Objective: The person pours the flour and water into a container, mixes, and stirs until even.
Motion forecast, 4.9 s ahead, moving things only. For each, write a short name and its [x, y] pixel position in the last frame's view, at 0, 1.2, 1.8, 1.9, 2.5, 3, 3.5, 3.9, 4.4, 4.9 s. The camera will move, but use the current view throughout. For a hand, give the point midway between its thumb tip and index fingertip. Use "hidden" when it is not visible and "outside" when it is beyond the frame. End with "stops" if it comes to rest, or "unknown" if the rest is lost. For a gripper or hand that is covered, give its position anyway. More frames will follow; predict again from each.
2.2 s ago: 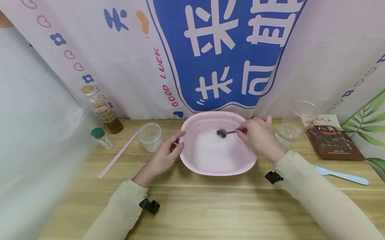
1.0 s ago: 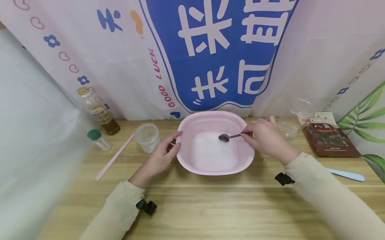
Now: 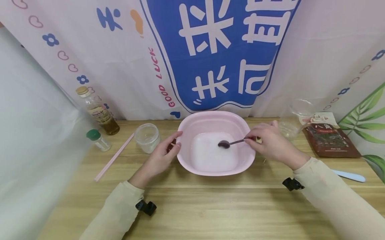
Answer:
dark brown long-handled spoon: [236, 142] [226, 138] [226, 147] [224, 152] [218, 144] [236, 135] [222, 153] [238, 138] [220, 149] [237, 141]
right hand: [239, 142] [227, 139] [228, 147] [226, 151] [220, 144] [235, 136] [226, 152] [239, 138] [224, 151] [237, 140]

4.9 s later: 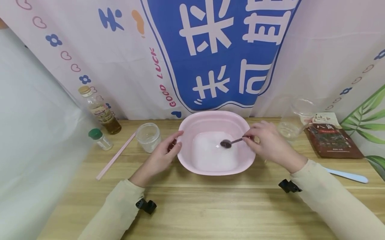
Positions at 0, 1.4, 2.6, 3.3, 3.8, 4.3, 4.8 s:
dark brown long-handled spoon: [237, 141] [220, 142] [227, 144] [218, 152] [229, 142] [228, 136] [223, 150]
right hand: [238, 140] [223, 141] [229, 142] [221, 149] [233, 140] [230, 137] [228, 149]

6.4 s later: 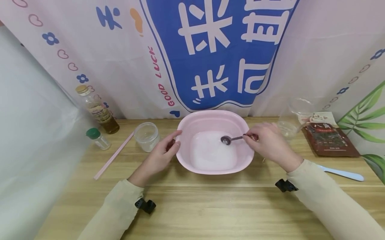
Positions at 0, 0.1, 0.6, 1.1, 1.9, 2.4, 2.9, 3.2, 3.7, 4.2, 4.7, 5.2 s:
dark brown long-handled spoon: [237, 138] [232, 136] [214, 148] [233, 152] [224, 136] [236, 147] [215, 146] [227, 136] [223, 137] [220, 153] [233, 136] [219, 150]
right hand: [239, 139] [232, 137] [217, 150] [234, 150] [224, 137] [238, 144] [218, 144] [229, 136] [223, 139] [225, 151] [234, 138] [223, 149]

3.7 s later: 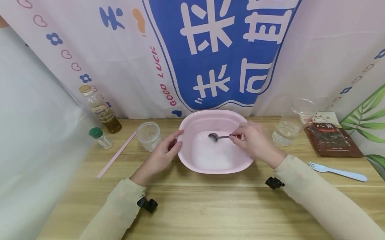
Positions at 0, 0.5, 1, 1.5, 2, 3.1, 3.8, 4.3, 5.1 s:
dark brown long-handled spoon: [224, 137] [222, 152] [235, 136] [221, 149] [238, 136] [220, 142] [222, 155] [233, 135] [221, 150]
right hand: [225, 139] [227, 151] [235, 138] [224, 149] [239, 138] [223, 143] [228, 153] [234, 136] [226, 151]

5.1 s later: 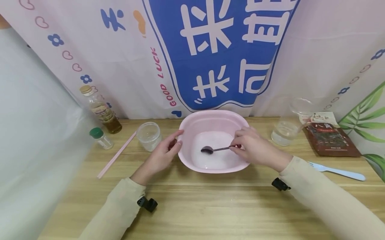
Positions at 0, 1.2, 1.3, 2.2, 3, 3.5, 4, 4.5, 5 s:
dark brown long-handled spoon: [220, 149] [224, 144] [229, 140] [237, 137] [239, 134] [236, 142] [232, 139] [238, 141] [243, 146]
right hand: [225, 150] [228, 144] [231, 141] [238, 139] [238, 138] [237, 144] [232, 141] [242, 145] [246, 151]

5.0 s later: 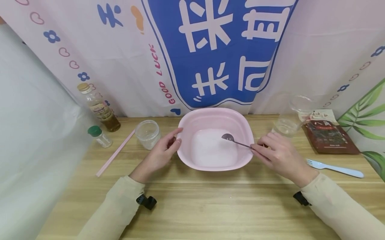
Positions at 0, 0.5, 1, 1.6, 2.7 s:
dark brown long-handled spoon: [242, 144] [250, 138] [281, 141] [286, 164] [275, 171]
right hand: [245, 149] [259, 146] [294, 151] [295, 172] [282, 183]

